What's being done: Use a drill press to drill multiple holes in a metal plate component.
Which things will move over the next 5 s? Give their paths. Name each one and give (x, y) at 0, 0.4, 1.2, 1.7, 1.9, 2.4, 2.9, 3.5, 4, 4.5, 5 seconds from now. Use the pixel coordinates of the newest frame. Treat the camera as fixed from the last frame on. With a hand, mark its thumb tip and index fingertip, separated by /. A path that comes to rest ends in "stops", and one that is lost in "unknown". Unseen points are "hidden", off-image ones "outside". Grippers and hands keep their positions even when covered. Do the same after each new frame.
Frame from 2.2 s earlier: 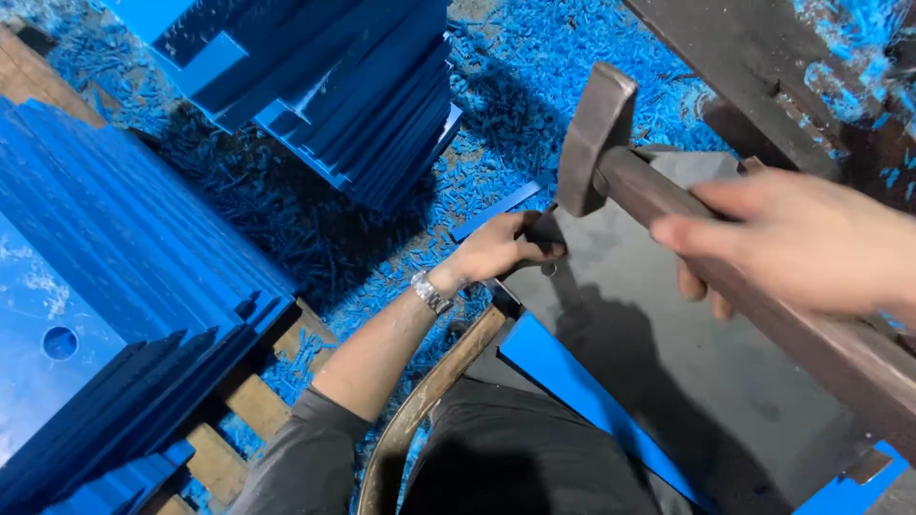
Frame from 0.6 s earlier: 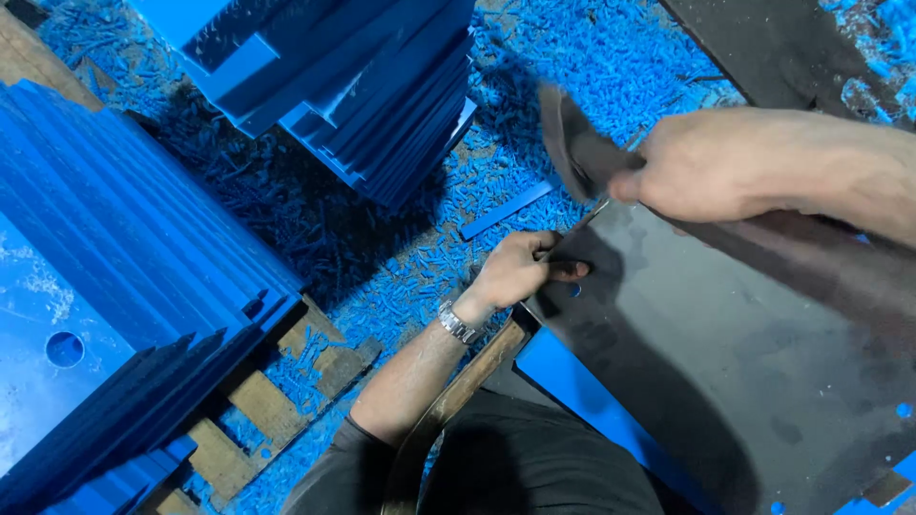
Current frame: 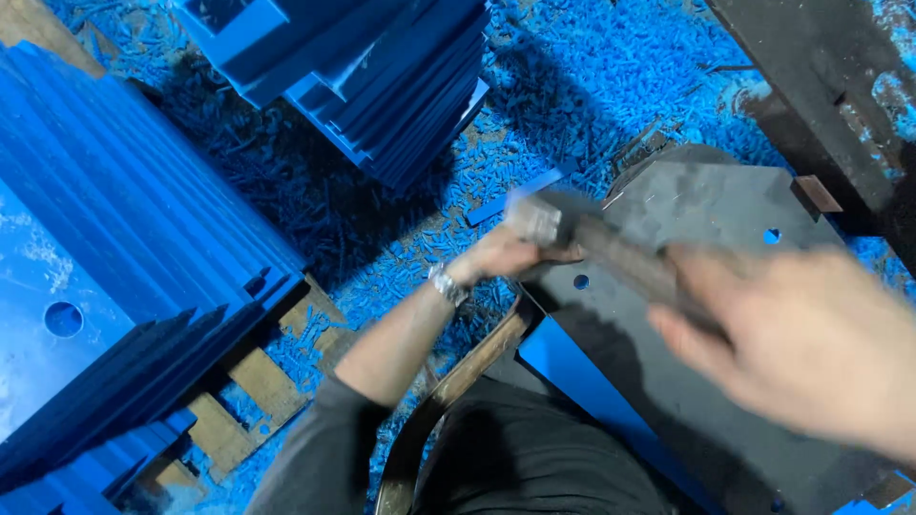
hammer with a dark handle: (637, 269) (549, 392) (571, 385) outside outside outside outside outside outside hidden hidden
grey metal plate with four holes: (723, 322) (734, 326) (738, 329) (696, 387) (696, 387) (696, 387) (696, 387) (696, 387) (696, 387) (696, 387) (678, 391)
left hand: (571, 253)/(574, 252) (601, 249)/(570, 253) (601, 239)/(560, 239) (608, 248)/(621, 185) (690, 313)/(733, 260) outside outside outside outside outside (635, 219)/(610, 200)
right hand: (673, 314)/(688, 277) (586, 416)/(576, 360) (613, 412)/(609, 363) outside outside outside outside outside outside outside outside

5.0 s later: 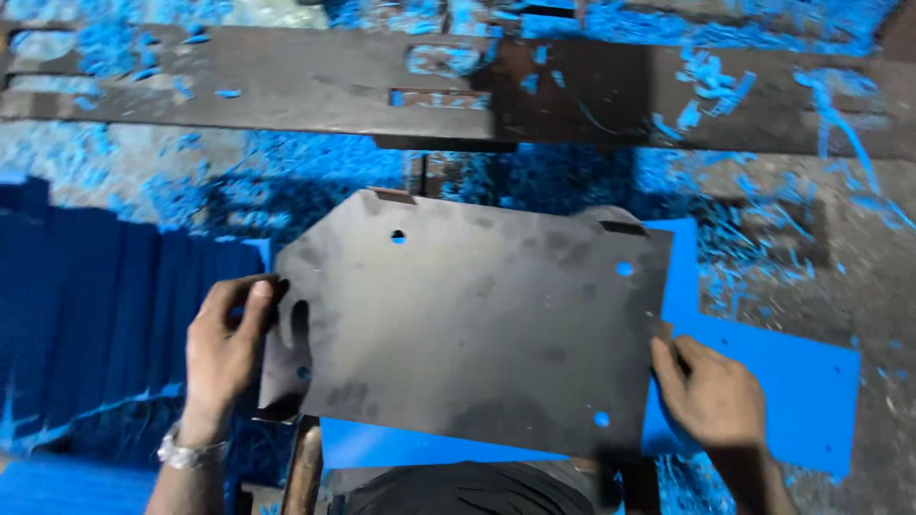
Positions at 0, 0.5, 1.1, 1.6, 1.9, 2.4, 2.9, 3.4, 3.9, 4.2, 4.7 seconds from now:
grey metal plate with four holes: (472, 326) (496, 299) (529, 199) (531, 288) (532, 289) (505, 369) (507, 344) (532, 301) (546, 287) (544, 282) (501, 289)
left hand: (266, 287)/(263, 284) (282, 246)/(295, 269) (234, 218)/(196, 208) (222, 264)/(213, 266) (208, 309)/(211, 271) (212, 372)/(248, 358) (268, 345)/(286, 335) (315, 303)/(312, 297) (334, 302)/(327, 308) (336, 296)/(326, 299) (325, 302)/(307, 292)
right hand: (661, 350)/(685, 368) (684, 319)/(696, 332) (846, 243)/(821, 243) unknown

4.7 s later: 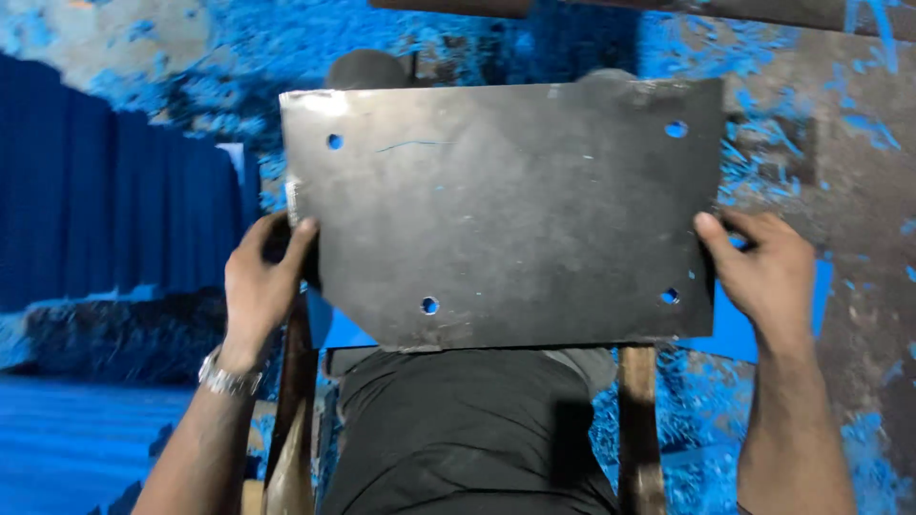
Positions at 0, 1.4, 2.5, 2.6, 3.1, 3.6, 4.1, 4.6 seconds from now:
grey metal plate with four holes: (504, 215) (476, 161) (481, 175) (479, 176) (472, 178) (482, 178) (478, 182) (486, 179)
blue plastic sheet: (335, 328) (309, 286) (324, 298) (323, 296) (312, 291) (298, 288) (296, 288) (303, 284)
left hand: (311, 228)/(287, 217) (280, 166)/(253, 143) (288, 168)/(259, 158) (286, 164)/(261, 156) (274, 144)/(252, 145) (265, 58)/(262, 96) (263, 40)/(261, 97) (267, 30)/(254, 35)
right hand: (707, 224)/(725, 214) (665, 194)/(686, 145) (677, 175)/(698, 141) (677, 178)/(693, 158) (680, 172)/(697, 158) (684, 21)/(668, 85) (683, 16)/(658, 85) (701, 30)/(706, 59)

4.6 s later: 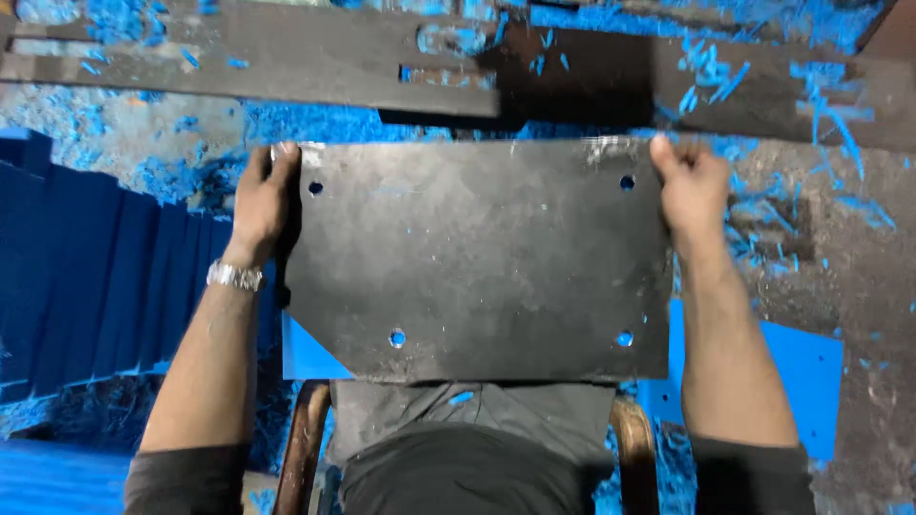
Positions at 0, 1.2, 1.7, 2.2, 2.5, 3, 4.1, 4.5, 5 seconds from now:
grey metal plate with four holes: (479, 260) (468, 248) (471, 241) (470, 263) (488, 267) (505, 266) (508, 256) (493, 254) (387, 295)
blue plastic sheet: (308, 356) hidden hidden (317, 365) (321, 356) (321, 369) (339, 367) (330, 369) (249, 437)
left hand: (297, 142)/(286, 144) (532, 153)/(497, 133) (540, 143)/(502, 132) (422, 83)/(414, 101) (236, 211)/(230, 192) (289, 252)/(291, 258) (296, 291)/(299, 288) (295, 277)/(293, 302) (214, 338)/(227, 351)
right hand: (659, 140)/(667, 161) (643, 131)/(633, 167) (646, 256)/(641, 291) (657, 284)/(652, 299) (670, 300)/(662, 301) (680, 278)/(678, 316) (683, 287)/(690, 305) (670, 277)/(669, 303) (565, 263)/(569, 283)

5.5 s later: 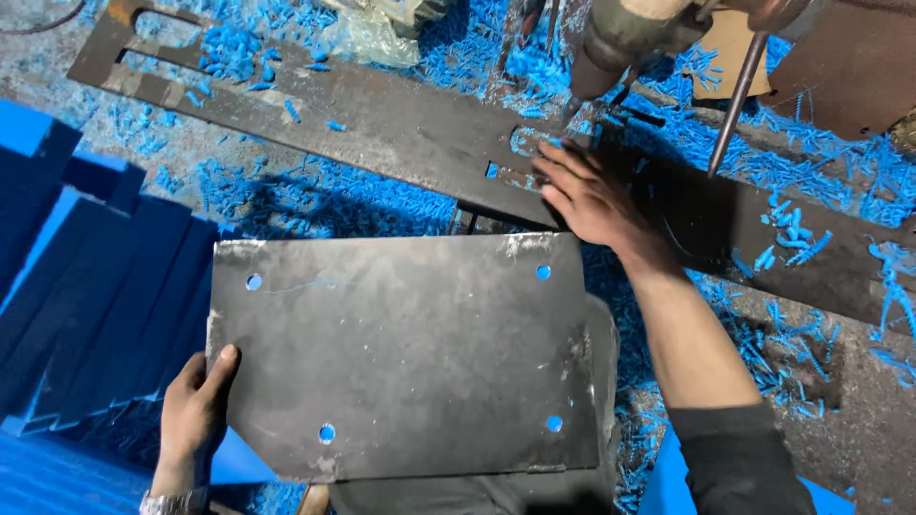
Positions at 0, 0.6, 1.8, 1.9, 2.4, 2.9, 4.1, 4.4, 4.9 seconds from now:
grey metal plate with four holes: (405, 355) (418, 360) (444, 267) (445, 264) (445, 249) (456, 238) (461, 246) (454, 236) (453, 238)
blue plastic sheet: (239, 463) (259, 453) (315, 405) (318, 403) (335, 398) (350, 387) (378, 384) (348, 373) (299, 354)
left hand: (229, 353)/(232, 369) (239, 350)/(245, 360) (270, 309)/(279, 320) (272, 310)/(282, 319) (290, 295)/(287, 311) (400, 245)/(364, 212) (516, 163)/(489, 150) (547, 155)/(504, 111) (546, 157)/(505, 106)
right hand: (546, 189)/(539, 160) (621, 415)/(621, 389) (625, 326)/(645, 303) (625, 323)/(645, 299) (631, 297)/(652, 286) (592, 314)/(625, 298) (572, 301)/(560, 317) (563, 305)/(551, 322) (797, 221)/(816, 208)

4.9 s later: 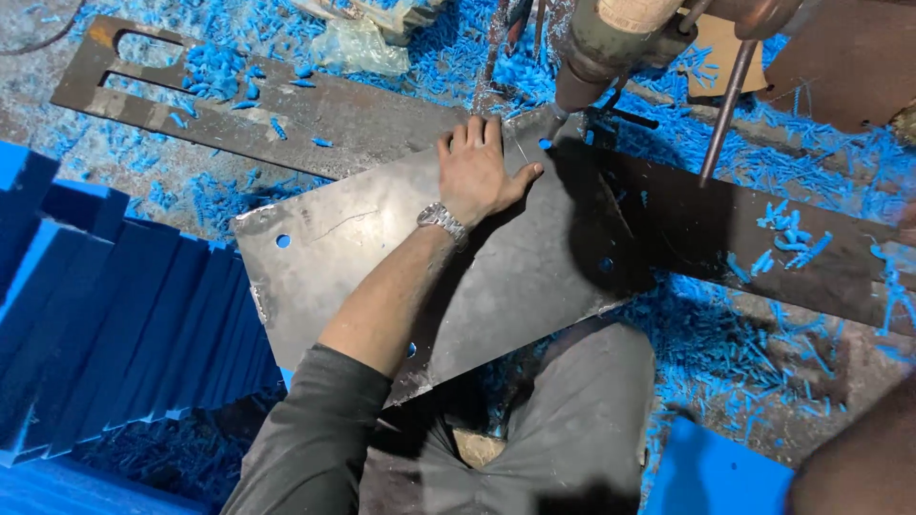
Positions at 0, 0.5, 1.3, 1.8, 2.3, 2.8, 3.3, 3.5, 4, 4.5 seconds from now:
drill press feed lever with black knob: (727, 112) (718, 94) (767, 140) (757, 138) (738, 140) (735, 139) (730, 134) (729, 132) (715, 134) (713, 130)
right hand: (793, 250)/(813, 235) (893, 193)/(878, 199) (743, 233)/(762, 216) (727, 233)/(749, 233) (693, 235)/(710, 213) (686, 231)/(708, 215) (680, 227)/(704, 211) (679, 228)/(706, 214) (660, 219)/(693, 212) (656, 208)/(680, 206)

